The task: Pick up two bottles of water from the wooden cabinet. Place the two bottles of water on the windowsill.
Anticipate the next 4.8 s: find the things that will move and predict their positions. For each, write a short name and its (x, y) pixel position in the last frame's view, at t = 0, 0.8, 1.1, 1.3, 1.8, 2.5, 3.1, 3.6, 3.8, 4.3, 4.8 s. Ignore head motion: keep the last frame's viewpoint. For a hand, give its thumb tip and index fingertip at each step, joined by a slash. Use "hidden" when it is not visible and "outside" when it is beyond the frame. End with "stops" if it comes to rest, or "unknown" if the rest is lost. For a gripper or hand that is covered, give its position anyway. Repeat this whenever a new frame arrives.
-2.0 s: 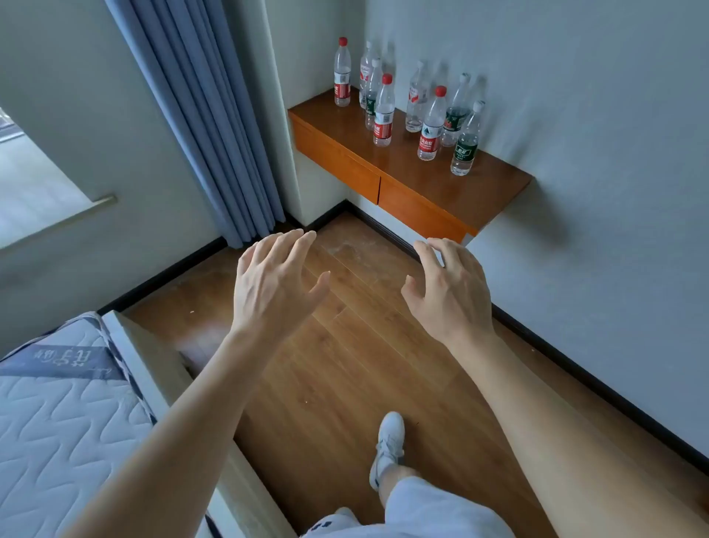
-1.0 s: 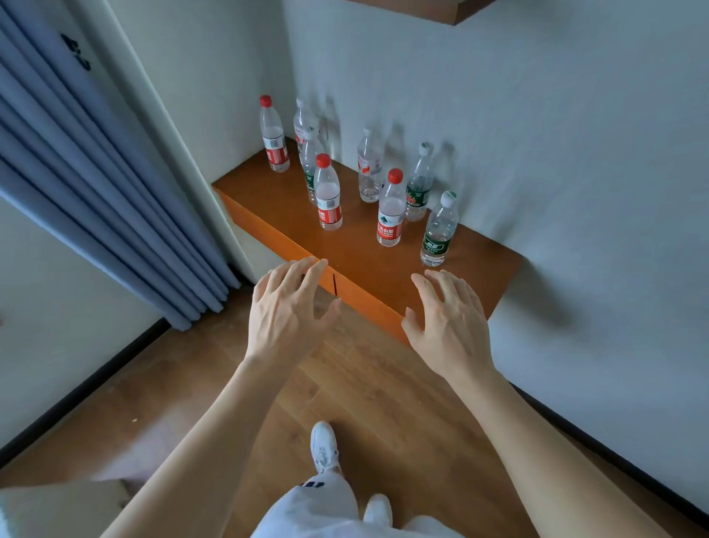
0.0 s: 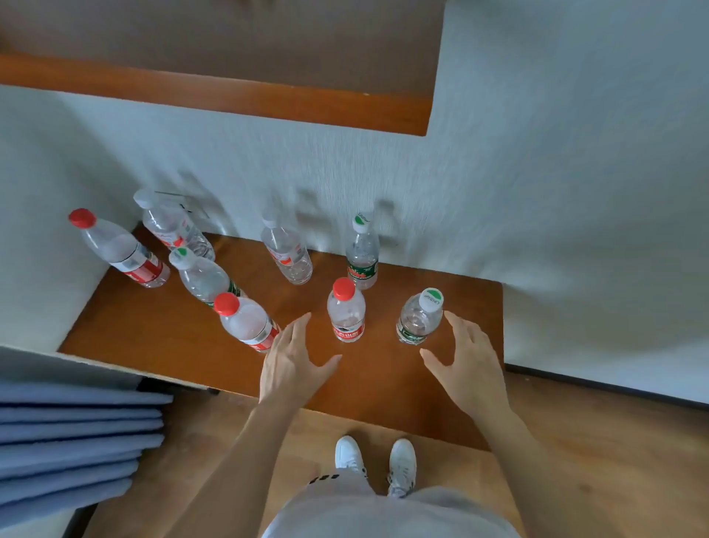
red-capped water bottle: (347, 312) (349, 305) (352, 292) (358, 285) (291, 313) outside outside hidden hidden hidden hidden
green-label water bottle: (420, 317) (417, 302) (431, 286) (444, 271) (387, 284) outside outside outside outside hidden hidden
left hand: (343, 355)/(308, 313) (376, 319)/(350, 287) (383, 299)/(351, 266) (395, 289)/(365, 258) (329, 301)/(292, 275) outside outside unknown
right hand: (420, 353)/(445, 316) (391, 321)/(415, 296) (398, 295)/(429, 263) (407, 281)/(437, 255) (349, 299)/(376, 252) outside/(141, 536) outside outside outside unknown

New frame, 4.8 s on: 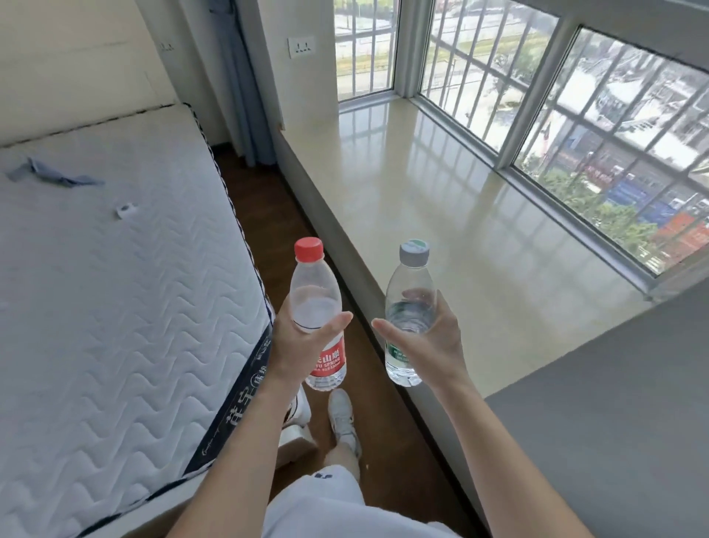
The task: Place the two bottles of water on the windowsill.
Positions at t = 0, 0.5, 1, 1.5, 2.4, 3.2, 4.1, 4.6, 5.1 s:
red-capped water bottle: (318, 316) (262, 167) (238, 117) (254, 61) (315, 25) (354, 78) (374, 105) (378, 107) (379, 109)
green-label water bottle: (409, 314) (331, 161) (298, 111) (297, 64) (348, 39) (377, 101) (393, 122) (395, 124) (397, 129)
left hand: (352, 314)/(319, 290) (290, 173)/(264, 158) (259, 120)/(241, 114) (270, 72)/(256, 60) (325, 31)/(324, 33) (357, 86)/(363, 86) (376, 115)/(381, 108) (378, 118)/(384, 110) (374, 121)/(382, 109)
right hand: (374, 324)/(403, 298) (307, 168)/(330, 160) (279, 117)/(297, 112) (281, 71)/(294, 62) (333, 39)/(350, 41) (365, 100)/(378, 101) (382, 119)/(396, 122) (384, 121)/(399, 123) (382, 129)/(402, 130)

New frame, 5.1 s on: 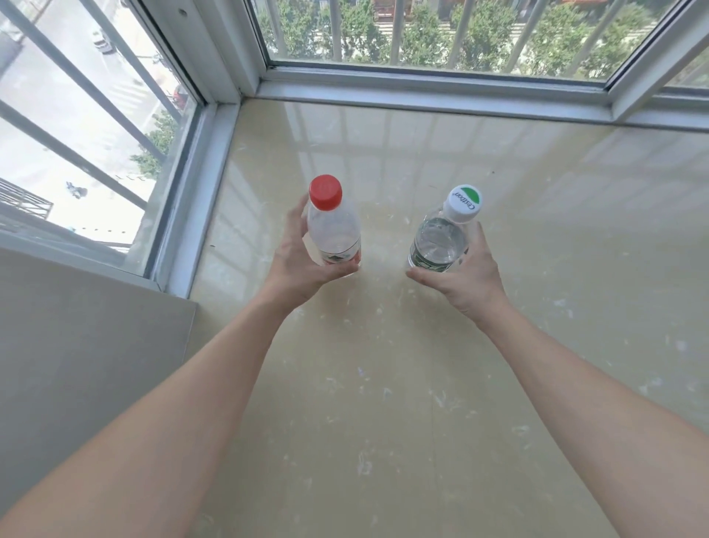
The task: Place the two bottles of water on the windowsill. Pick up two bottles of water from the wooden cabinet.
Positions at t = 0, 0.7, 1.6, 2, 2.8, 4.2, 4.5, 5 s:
left hand: (356, 268)/(314, 206) (336, 272)/(278, 147) unknown
right hand: (406, 271)/(444, 220) (619, 289)/(639, 195) unknown

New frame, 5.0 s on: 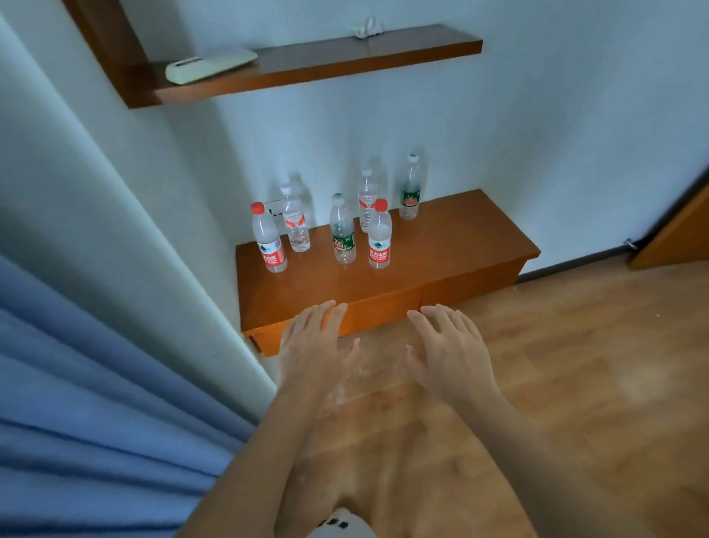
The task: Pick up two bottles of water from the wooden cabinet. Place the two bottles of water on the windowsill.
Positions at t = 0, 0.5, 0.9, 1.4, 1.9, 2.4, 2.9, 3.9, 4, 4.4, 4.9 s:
green-label water bottle: (342, 230) (342, 230) (342, 230) (339, 227) (340, 214) (335, 188) (289, 199) (341, 493) outside outside hidden
red-capped water bottle: (380, 235) (380, 235) (380, 235) (379, 233) (382, 216) (379, 179) (328, 183) (306, 398) (307, 445) outside hidden
left hand: (359, 337)/(342, 304) (348, 262)/(333, 243) (338, 242)/(322, 231) (359, 229)/(328, 217) (359, 212)/(336, 202) (352, 181)/(330, 171) (310, 177)/(277, 185) (330, 438)/(323, 490) (336, 494)/outside outside unknown
right hand: (406, 351)/(414, 318) (398, 263)/(404, 242) (391, 252)/(399, 235) (363, 242)/(382, 221) (368, 225)/(382, 211) (365, 188)/(378, 168) (315, 186)/(317, 175) (329, 422)/(291, 407) (335, 469)/(287, 462) outside unknown

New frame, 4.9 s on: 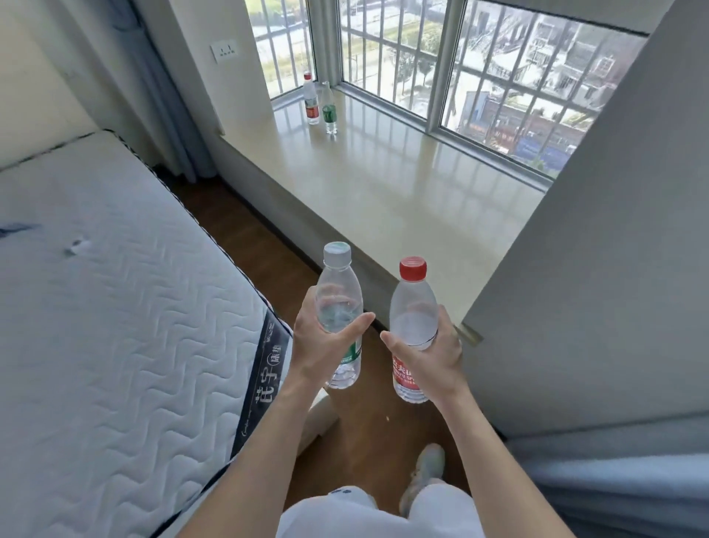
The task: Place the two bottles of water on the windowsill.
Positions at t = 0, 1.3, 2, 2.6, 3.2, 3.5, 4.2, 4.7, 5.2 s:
green-label water bottle: (340, 316) (258, 143) (162, 84) (169, 51) (219, 27) (249, 41) (293, 91) (298, 99) (299, 107)
red-capped water bottle: (413, 329) (304, 137) (213, 81) (211, 49) (249, 32) (272, 41) (310, 95) (315, 109) (314, 114)
left hand: (374, 315)/(346, 295) (275, 144)/(252, 139) (183, 91)/(162, 79) (187, 60)/(170, 47) (233, 42)/(226, 31) (255, 54)/(255, 47) (295, 101)/(298, 93) (299, 107)/(303, 103) (298, 115)/(303, 112)
right hand: (383, 336)/(410, 307) (289, 149)/(300, 136) (199, 86)/(211, 78) (200, 53)/(209, 47) (239, 37)/(253, 36) (263, 47)/(279, 46) (303, 97)/(317, 104) (307, 111)/(322, 118) (305, 119)/(320, 122)

